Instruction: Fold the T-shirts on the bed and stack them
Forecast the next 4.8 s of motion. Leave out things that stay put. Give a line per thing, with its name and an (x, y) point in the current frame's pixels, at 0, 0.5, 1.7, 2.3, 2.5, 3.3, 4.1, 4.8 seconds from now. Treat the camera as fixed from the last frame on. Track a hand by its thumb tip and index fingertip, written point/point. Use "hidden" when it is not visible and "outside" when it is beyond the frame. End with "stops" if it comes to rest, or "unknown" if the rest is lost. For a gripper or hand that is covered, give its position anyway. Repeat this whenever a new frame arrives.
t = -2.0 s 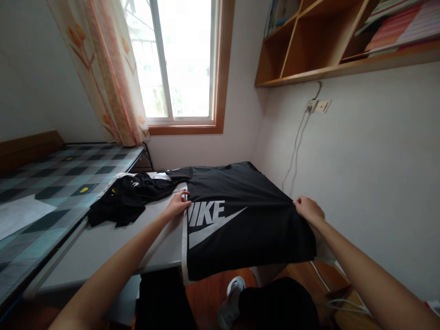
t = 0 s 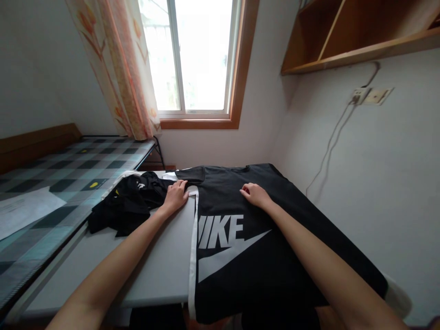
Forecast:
black T-shirt with small white LIFE print: (131, 202) (131, 202) (152, 196) (170, 188) (197, 195) (205, 205) stops
crumpled white T-shirt: (126, 174) (126, 174) (126, 174) (126, 174) (126, 174) (123, 193) (119, 190) (119, 190)
left hand: (188, 191)/(188, 182) (181, 192)/(182, 185) (197, 183)/(199, 183) (151, 170)/(157, 179) (162, 182)/(162, 181) (153, 192)/(152, 191) (173, 193)/(172, 189) (189, 196)/(185, 200)
right hand: (241, 190)/(242, 193) (193, 190)/(188, 183) (183, 197)/(185, 190) (215, 163)/(214, 163) (246, 158)/(243, 156) (212, 190)/(216, 189) (239, 172)/(240, 178) (247, 180)/(242, 176)

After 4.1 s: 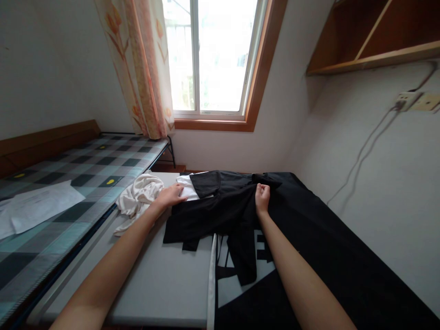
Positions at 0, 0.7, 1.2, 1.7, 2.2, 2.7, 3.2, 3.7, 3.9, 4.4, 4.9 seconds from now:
black T-shirt with small white LIFE print: (219, 213) (222, 212) (221, 201) (222, 203) (213, 197) (209, 197) (212, 192) (212, 188) (212, 193) (216, 201) (219, 209)
left hand: (188, 198)/(186, 193) (207, 206)/(202, 208) (179, 178)/(179, 176) (209, 212)/(211, 208) (180, 169)/(182, 171) (178, 176)/(178, 171) (209, 203)/(209, 201) (202, 182)/(201, 182) (209, 215)/(210, 216) (208, 187)/(209, 189) (238, 198)/(244, 202)
right hand: (261, 182)/(260, 188) (267, 190)/(262, 186) (274, 194)/(268, 188) (261, 190)/(258, 185) (258, 183)/(254, 182) (248, 196)/(239, 186) (221, 200)/(224, 201) (213, 200)/(211, 192) (217, 195)/(219, 185) (210, 220)/(205, 221) (205, 232)/(196, 237)

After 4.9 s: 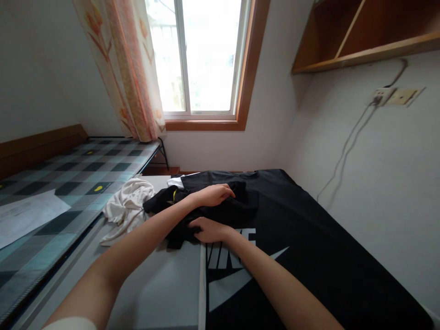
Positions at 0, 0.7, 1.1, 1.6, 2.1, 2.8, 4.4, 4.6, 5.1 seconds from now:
black T-shirt with small white LIFE print: (210, 210) (193, 201) (188, 208) (189, 208) (185, 212) (170, 190) (301, 263) (285, 259) (267, 246)
left hand: (228, 198)/(234, 201) (150, 165)/(147, 167) (175, 182)/(179, 181) (168, 200)/(163, 197) (160, 207)/(171, 188) (125, 160)/(131, 158) (221, 148)/(224, 146) (220, 186)/(219, 185) (220, 186)/(217, 191)
right hand: (196, 234)/(187, 240) (223, 189)/(224, 189) (208, 210)/(206, 201) (210, 199)/(210, 195) (193, 202)/(190, 196) (201, 179)/(198, 173) (350, 139)/(342, 130) (302, 187)/(300, 180) (277, 188)/(278, 184)

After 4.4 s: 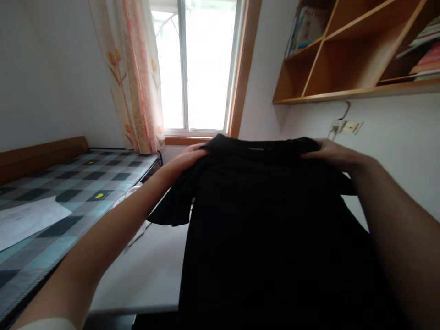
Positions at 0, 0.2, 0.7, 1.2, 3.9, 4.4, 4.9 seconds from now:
black T-shirt with small white LIFE print: (268, 243) (265, 253) (252, 246) (245, 234) (254, 230) (255, 237) (263, 243)
left hand: (213, 161)/(216, 160) (213, 193)/(212, 192) (213, 194)/(211, 198) (203, 169)/(205, 169) (220, 219)/(222, 217) (209, 252)/(223, 249) (219, 297)/(230, 287)
right hand: (296, 158)/(293, 152) (278, 194)/(276, 189) (261, 197)/(263, 194) (266, 169)/(266, 169) (285, 179)/(291, 172) (281, 211)/(286, 213) (298, 236)/(309, 241)

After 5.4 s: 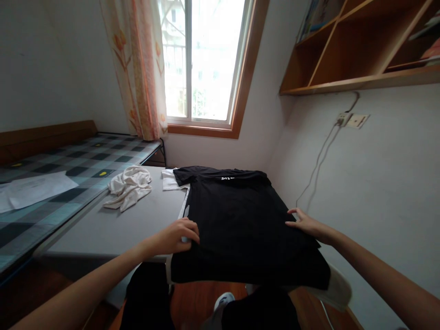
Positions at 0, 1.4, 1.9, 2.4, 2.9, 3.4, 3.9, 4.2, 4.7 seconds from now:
black T-shirt with small white LIFE print: (241, 220) (233, 213) (230, 209) (236, 217) (232, 208) (231, 207) (231, 206) (230, 204) (232, 208)
left hand: (190, 243)/(199, 248) (183, 182)/(187, 182) (180, 185)/(185, 182) (181, 189)/(185, 183) stops
right hand: (284, 219)/(286, 215) (247, 197)/(248, 199) (265, 182)/(270, 180) (273, 186)/(277, 185) (257, 172)/(257, 174) (255, 173)/(255, 175) (254, 172)/(254, 174) (257, 166)/(256, 168) unknown

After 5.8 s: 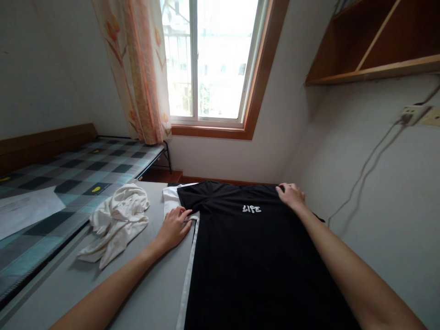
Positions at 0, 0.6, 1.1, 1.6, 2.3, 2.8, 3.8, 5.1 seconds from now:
black T-shirt with small white LIFE print: (258, 251) (265, 276) stops
crumpled white T-shirt: (120, 218) (120, 218) (120, 218) (120, 218) (139, 192) (234, 219) (234, 219) (233, 225)
left hand: (190, 221)/(192, 211) (190, 218)/(193, 209) (190, 219)/(193, 209) (162, 203)/(162, 194) (144, 180)/(138, 167) (229, 227)/(235, 208) (220, 220)/(222, 214) (210, 216)/(217, 215)
right hand: (277, 188)/(279, 187) (250, 196)/(255, 192) (252, 206)/(257, 199) unknown

